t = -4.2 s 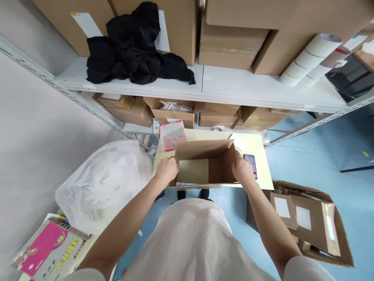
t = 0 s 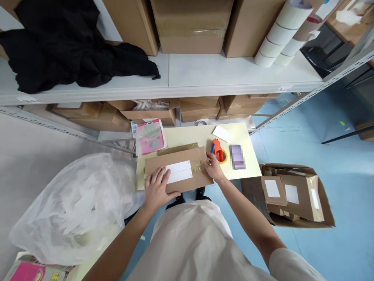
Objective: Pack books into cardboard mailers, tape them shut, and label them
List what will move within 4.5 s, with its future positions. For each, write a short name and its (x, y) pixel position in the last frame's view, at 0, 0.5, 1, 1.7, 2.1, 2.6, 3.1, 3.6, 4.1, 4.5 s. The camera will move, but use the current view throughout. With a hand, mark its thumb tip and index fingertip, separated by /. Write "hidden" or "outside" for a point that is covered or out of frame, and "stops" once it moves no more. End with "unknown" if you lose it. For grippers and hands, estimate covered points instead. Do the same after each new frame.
brown cardboard box with white labels: (178, 169) (179, 170) (185, 169) (194, 171) (189, 172) (189, 172) (189, 172) (190, 171) (197, 168) (195, 166)
orange and blue tape dispenser: (219, 151) (220, 150) (222, 149) (195, 158) (198, 161) (191, 166) (197, 165) (198, 165) (210, 164) (230, 163)
left hand: (179, 192)/(171, 170) (178, 191)/(169, 170) (183, 192)/(177, 171) (194, 191)/(189, 167) (174, 163)/(180, 163) (168, 167)/(167, 170) (160, 171)/(159, 175) (172, 181)/(163, 159) (180, 194)/(174, 157) (175, 193)/(168, 158)
right hand: (201, 162)/(203, 154) (215, 157)/(217, 156) (217, 155)/(218, 158) (200, 149)/(210, 157) (201, 153)/(211, 159) (193, 159)/(205, 164) (197, 159)/(210, 164) (199, 158)/(211, 164) (211, 158)/(221, 164) (230, 157)/(239, 164)

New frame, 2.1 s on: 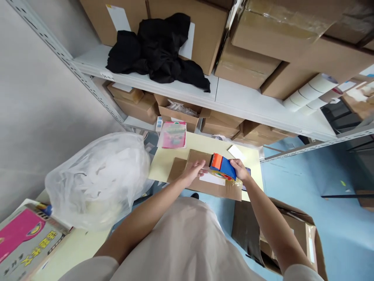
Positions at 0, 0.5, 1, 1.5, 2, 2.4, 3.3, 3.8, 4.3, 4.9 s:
brown cardboard box with white labels: (209, 175) (209, 175) (209, 175) (213, 173) (219, 173) (217, 171) (217, 170) (217, 171) (218, 170) (225, 174)
orange and blue tape dispenser: (223, 167) (217, 169) (221, 170) (221, 171) (231, 174) (246, 180) (258, 185) (255, 180) (243, 175) (233, 176)
left hand: (205, 162)/(206, 164) (197, 164)/(193, 166) (182, 166)/(179, 170) (191, 178)/(187, 157) (195, 193)/(198, 158) (190, 190)/(193, 157) (226, 195)/(227, 172) (226, 195)/(229, 175) (220, 198)/(225, 172) (230, 195)/(235, 180)
right hand: (229, 161)/(233, 169) (222, 163)/(229, 172) (224, 165)/(233, 173) (225, 165)/(233, 174) (234, 168)/(240, 177) (248, 174)/(254, 183) (258, 179)/(263, 186) (240, 176)/(241, 177) (243, 183)/(243, 181) (228, 182)/(229, 176)

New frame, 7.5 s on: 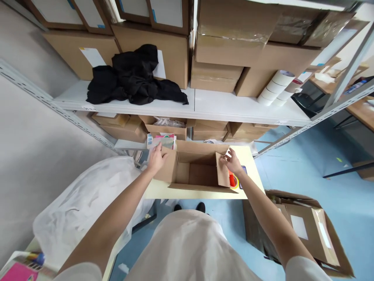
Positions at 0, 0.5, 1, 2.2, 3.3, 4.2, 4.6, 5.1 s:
brown cardboard box with white labels: (197, 167) (197, 169) (201, 174) (205, 164) (205, 168) (204, 170) (204, 169) (203, 167)
pink book in translucent wrap: (163, 142) (163, 142) hidden (162, 149) (145, 138) (205, 162) (200, 165) (197, 165)
left hand: (168, 155)/(165, 146) (183, 181)/(176, 167) (184, 196)/(173, 169) (156, 159)/(152, 158) (130, 153)/(123, 149) (193, 157)/(195, 153) (194, 169)/(196, 156) (167, 165)/(163, 159)
right hand: (220, 158)/(227, 148) (203, 188)/(205, 181) (221, 196)/(229, 167) (179, 185)/(174, 171) (178, 186)/(171, 171) (221, 185)/(239, 164) (222, 184)/(236, 164) (239, 167)/(239, 162)

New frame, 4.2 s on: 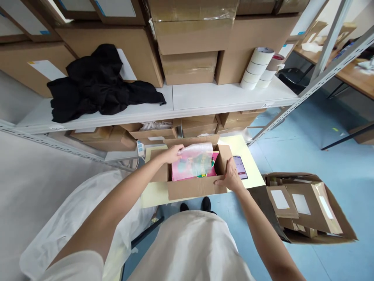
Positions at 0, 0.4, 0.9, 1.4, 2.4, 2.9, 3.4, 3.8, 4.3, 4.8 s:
brown cardboard box with white labels: (195, 169) (195, 168) (193, 167) (188, 169) (186, 160) (184, 164) (186, 162) (188, 162) (187, 163) (185, 164)
orange and blue tape dispenser: (220, 175) (220, 175) (220, 175) (220, 175) (220, 175) (220, 175) (220, 175) (223, 166) (217, 142) (188, 150)
pink book in translucent wrap: (194, 162) (190, 165) (187, 166) (187, 166) hidden hidden hidden hidden hidden hidden
left hand: (181, 159)/(183, 155) (185, 171)/(185, 156) (155, 172)/(151, 166) (160, 184)/(167, 174) (161, 172)/(158, 159) (166, 174)/(168, 159) (188, 179)/(183, 157) (183, 168)/(182, 157) (182, 170)/(181, 158) (182, 159)/(182, 155)
right hand: (215, 181)/(230, 157) (216, 180)/(227, 157) (230, 161)/(230, 155) (217, 173)/(209, 165) (204, 154)/(206, 130) (206, 159)/(204, 153) (223, 159)/(223, 155) (217, 175)/(218, 174) (232, 141)/(236, 150) (203, 143)/(211, 150)

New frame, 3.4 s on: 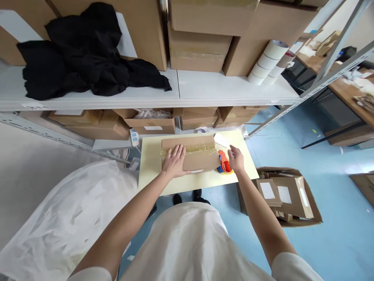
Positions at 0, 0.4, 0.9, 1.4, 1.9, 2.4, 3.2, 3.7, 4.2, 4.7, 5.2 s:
orange and blue tape dispenser: (224, 163) (225, 160) (231, 136) (204, 143) (202, 145) (199, 147) (199, 147) (227, 142) (227, 145) (237, 148) (236, 149)
left hand: (191, 171)/(186, 149) (186, 161)/(185, 149) (185, 162)/(184, 151) (187, 151)/(186, 147) (191, 148)/(189, 151) (151, 158)/(150, 161) (182, 173)/(171, 147) (187, 179)/(177, 150) (208, 175)/(199, 147) (218, 173)/(213, 149) (220, 173)/(216, 156)
right hand: (226, 153)/(225, 149) (216, 168)/(217, 167) (239, 136)/(242, 145) (211, 136)/(217, 143) (208, 140)/(217, 145) (205, 142)/(216, 146) (204, 142)/(215, 147) (226, 139)/(238, 143) (225, 144)/(231, 148) (233, 147)/(239, 152) (216, 151)/(220, 153)

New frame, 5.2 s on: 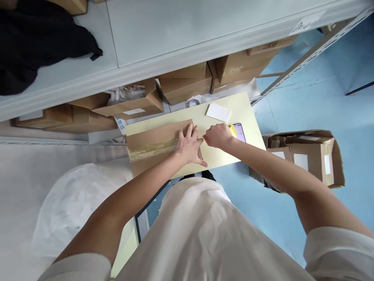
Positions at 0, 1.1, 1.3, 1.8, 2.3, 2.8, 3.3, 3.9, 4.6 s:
brown cardboard box with white labels: (164, 148) (158, 138) (158, 139) (156, 138) (162, 150) (156, 152) (160, 149) (178, 150) (178, 150)
orange and blue tape dispenser: (227, 133) (219, 143) (218, 143) (208, 150) (208, 150) (203, 146) (217, 142) (229, 149) (228, 152)
left hand: (208, 163)/(205, 140) (149, 145)/(129, 139) (150, 152)/(119, 146) (147, 164)/(135, 156) (132, 142)/(135, 145) (169, 149)/(165, 129) (192, 160)/(196, 140) (224, 140)/(221, 137) (222, 145)/(218, 149)
right hand: (202, 135)/(209, 136) (215, 155)/(216, 148) (212, 156)/(215, 147) (185, 142)/(180, 118) (180, 130)/(187, 134) (207, 151)/(212, 145) (206, 151)/(213, 149) (227, 163)/(221, 159) (224, 168)/(220, 170)

